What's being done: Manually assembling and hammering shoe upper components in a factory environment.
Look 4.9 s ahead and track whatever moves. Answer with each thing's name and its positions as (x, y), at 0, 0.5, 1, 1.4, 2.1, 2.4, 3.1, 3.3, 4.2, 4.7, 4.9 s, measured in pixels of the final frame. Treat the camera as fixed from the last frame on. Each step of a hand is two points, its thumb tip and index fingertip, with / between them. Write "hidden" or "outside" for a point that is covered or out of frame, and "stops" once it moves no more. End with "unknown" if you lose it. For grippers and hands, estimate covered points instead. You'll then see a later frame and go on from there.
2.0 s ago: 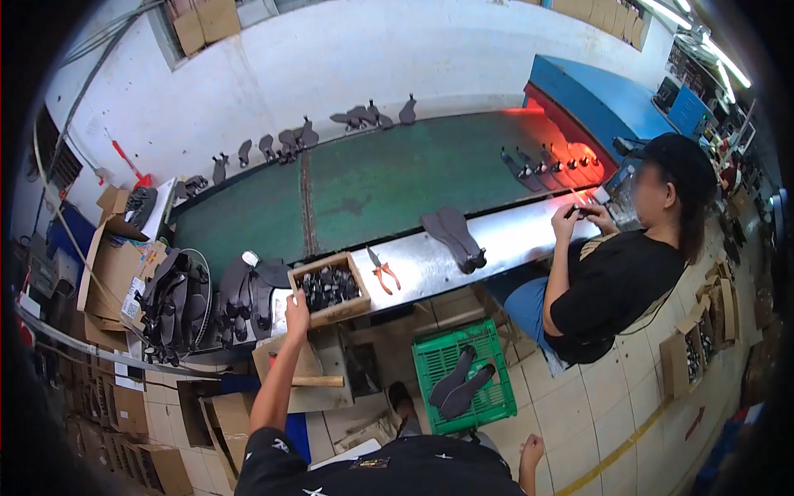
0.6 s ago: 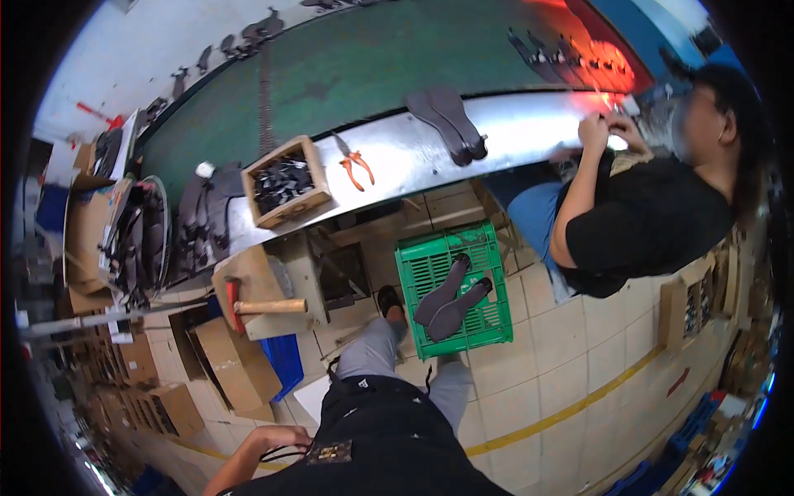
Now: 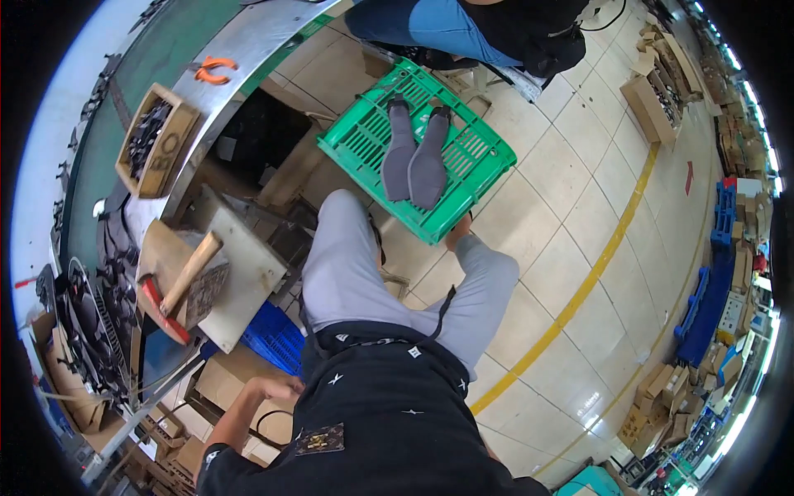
red-headed hammer with wooden handle: (177, 288) (177, 288) (227, 276) (451, 275) (497, 283) (467, 259) (458, 289) (431, 295) (415, 253) (283, 215) (131, 224)
dark heeled shoe sole: outside outside outside outside outside outside (185, 287) (183, 288) (187, 307) stops
left hand: (294, 407)/(300, 408) (305, 374)/(302, 364) (148, 262)/(138, 253) (150, 237)/(139, 219) outside outside (159, 236)/(155, 237) (158, 237)/(154, 235) (130, 183)/(123, 176) (122, 181)/(116, 177) (110, 275)/(94, 278)
right hand: (453, 393)/(461, 397) (386, 235)/(399, 237) (266, 259)/(257, 248) (401, 300)/(405, 309) (467, 285)/(461, 303) (445, 270)/(444, 289) (424, 301)/(409, 268) (399, 302)/(387, 275) (374, 272)/(365, 259) (254, 254)/(242, 221) (135, 279)/(129, 250)

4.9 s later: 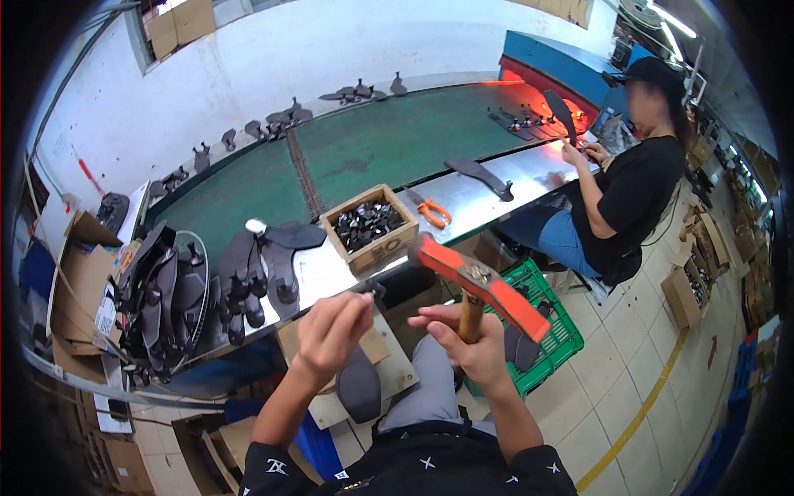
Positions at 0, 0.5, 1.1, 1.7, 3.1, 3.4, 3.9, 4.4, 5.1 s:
red-headed hammer with wooden handle: (475, 295) (400, 293) (338, 299) (363, 313) (394, 335) (358, 307) (366, 283) (348, 341) (348, 341)
dark heeled shoe sole: (356, 378) (356, 378) (372, 370) (370, 370) (370, 371) (372, 370) (375, 391) (386, 442) (435, 432)
small black heel tip: (376, 291) (355, 338) (338, 315) (340, 317) (339, 319) (339, 319) (354, 349) (375, 378) (467, 373)
left hand: (364, 305)/(363, 297) (345, 351)/(336, 342) (343, 326)/(333, 312) (341, 325)/(338, 311) (347, 338)/(305, 297) (346, 334)/(303, 292) (353, 360)/(354, 343) (376, 391)/(389, 392) (468, 381)/(476, 393)
right hand: (430, 325)/(423, 304) (360, 348)/(360, 339) (347, 320)/(342, 307) (370, 346)/(369, 329) (372, 380)/(358, 339) (362, 347)/(364, 324) (374, 314)/(371, 295) (370, 362)/(353, 331) (484, 349)/(451, 361)

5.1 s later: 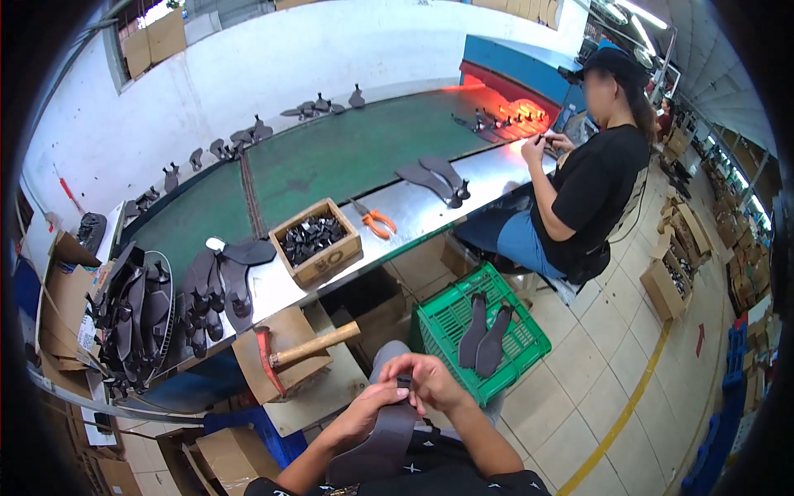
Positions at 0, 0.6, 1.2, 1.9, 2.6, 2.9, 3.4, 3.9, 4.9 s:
orange-handled pliers: (373, 219) (381, 216) (464, 371) (493, 422) (496, 408) (494, 406) (497, 408) (495, 412) (536, 384)
dark heeled shoe sole: (385, 440) (359, 408) (400, 437) (410, 465) (408, 457) (410, 458) (413, 460) (410, 461) (412, 445)
small black heel tip: (404, 382) (338, 367) (407, 381) (451, 417) (453, 398) (454, 397) (455, 396) (453, 399) (458, 381)
left hand: (405, 390)/(415, 402) (340, 372)/(357, 379) (408, 394)/(422, 402) (453, 425)/(456, 437) (455, 406)/(454, 418) (455, 405)/(454, 418) (456, 404)/(454, 416) (457, 407)/(454, 421) (460, 390)/(463, 403)
right hand: (419, 358)/(389, 370) (382, 223)/(386, 215) (471, 397)/(448, 366) (507, 445)/(495, 431) (494, 429)/(494, 420) (493, 430)/(496, 420) (495, 430)/(496, 419) (491, 434)/(496, 420) (545, 387)/(525, 396)

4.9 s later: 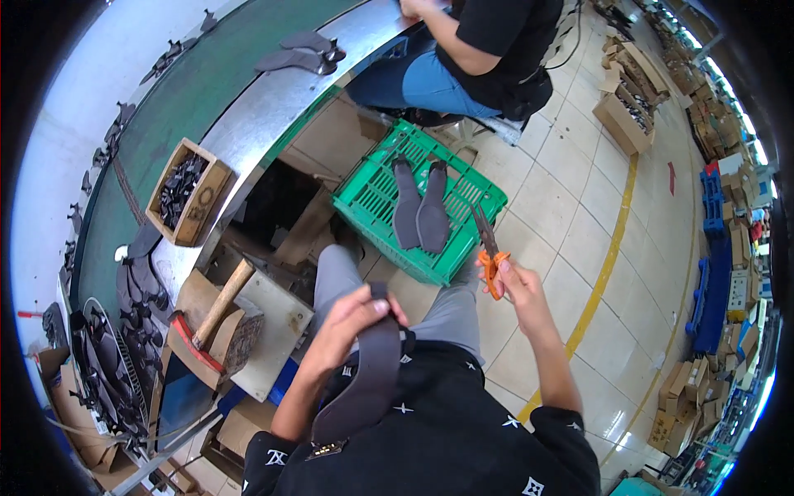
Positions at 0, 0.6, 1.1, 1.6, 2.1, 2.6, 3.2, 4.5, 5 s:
red-headed hammer with wooden handle: (211, 320) (211, 320) (211, 320) (211, 320) (257, 310) (338, 282) (366, 275) (196, 280) (202, 283)
orange-handled pliers: (491, 258) (509, 315) (482, 278) (271, 116) (247, 132) stops
dark heeled shoe sole: (372, 370) (416, 199) stops
dark heeled shoe sole: (295, 61) (295, 61) (284, 58) (128, 295) (208, 383) (219, 354) stops
left hand: (383, 303)/(396, 314) (384, 177)/(358, 159) (328, 53)/(314, 52) (77, 235)/(70, 226) (158, 338)/(157, 328) (173, 219)/(167, 219) (186, 202)/(183, 197) (203, 344)/(187, 336) (204, 355)/(188, 349)
right hand: (504, 261)/(483, 274) (518, 312)/(500, 315) (487, 281)/(475, 277) (272, 128)/(277, 117) (301, 298)/(284, 272) (333, 304)/(347, 301) (352, 295)/(363, 296) (192, 342)/(183, 310) (204, 350)/(211, 334)

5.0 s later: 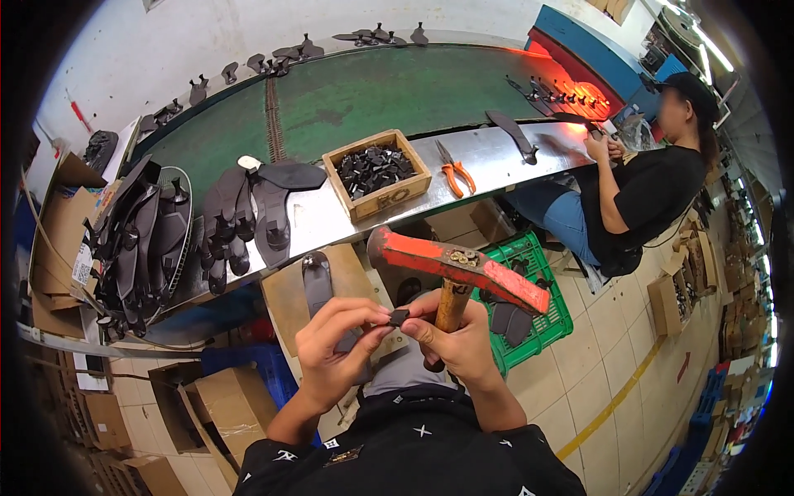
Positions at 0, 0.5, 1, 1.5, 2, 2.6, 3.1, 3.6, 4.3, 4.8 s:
red-headed hammer with wooden handle: (457, 278) (389, 244) (313, 245) (300, 268) (326, 286) (337, 300) (353, 254) (346, 312) stops
orange-handled pliers: (453, 171) (453, 171) (453, 171) (453, 171) (453, 171) (453, 171) (453, 171) (453, 171) (528, 353) (578, 426)
dark heeled shoe sole: (319, 291) (332, 325) (346, 332) (348, 335) (346, 336) (352, 338) (349, 353) (359, 393) (448, 316) (533, 411)
small black heel tip: (398, 317) (355, 286) (313, 272) (314, 276) (315, 280) (316, 295) (318, 309) (333, 323) (458, 299) (557, 368)
left hand: (385, 329)/(378, 316) (322, 279)/(299, 257) (322, 284)/(310, 270) (323, 287)/(313, 269) (318, 286)/(313, 271) (328, 301)/(286, 253) (324, 319)/(321, 303) (345, 339)/(348, 327) (461, 312)/(460, 317) (556, 383)/(551, 388)
right hand: (402, 327)/(405, 317) (362, 294)/(366, 288) (319, 269)/(320, 259) (327, 278)/(322, 267) (351, 318)/(347, 286) (356, 338)/(349, 298) (365, 291)/(362, 265) (411, 217)/(415, 208) (520, 361)/(496, 355) (561, 454)/(555, 426)

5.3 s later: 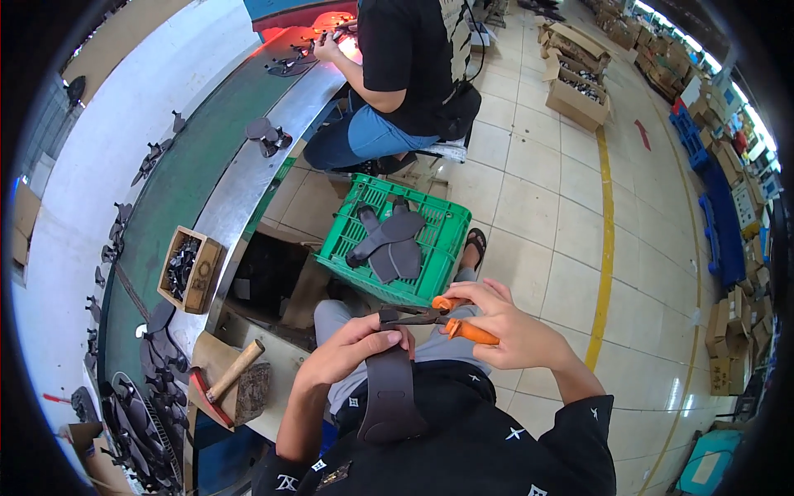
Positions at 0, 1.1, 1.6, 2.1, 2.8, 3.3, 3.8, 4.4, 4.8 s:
orange-handled pliers: (444, 320) (441, 357) (439, 345) (430, 332) (444, 284) (448, 294) (464, 325) (259, 265) (209, 222)
dark heeled shoe sole: (391, 387) (391, 404) (391, 404) (399, 387) (184, 286) (148, 372) stops
dark heeled shoe sole: (264, 135) (264, 135) (264, 135) (264, 135) (264, 135) (264, 135) (264, 135) (102, 293) (227, 479)
small black heel tip: (388, 316) (367, 342) (375, 340) (376, 320) hidden hidden hidden hidden hidden
left hand: (396, 334)/(407, 346) (373, 354)/(386, 362) (383, 357)/(400, 367) (383, 333)/(397, 340) (158, 332)/(169, 329) (179, 263)/(161, 261) (250, 144)/(239, 142) (76, 274)/(69, 264) (173, 451)/(172, 443)
right hand: (480, 349)/(448, 336) (475, 375)/(455, 366) (477, 367)/(461, 360) (461, 350)/(437, 340) (465, 297)/(462, 305) (456, 305)/(454, 313) (460, 334)/(452, 334) (263, 254)/(273, 259) (213, 229)/(220, 215)

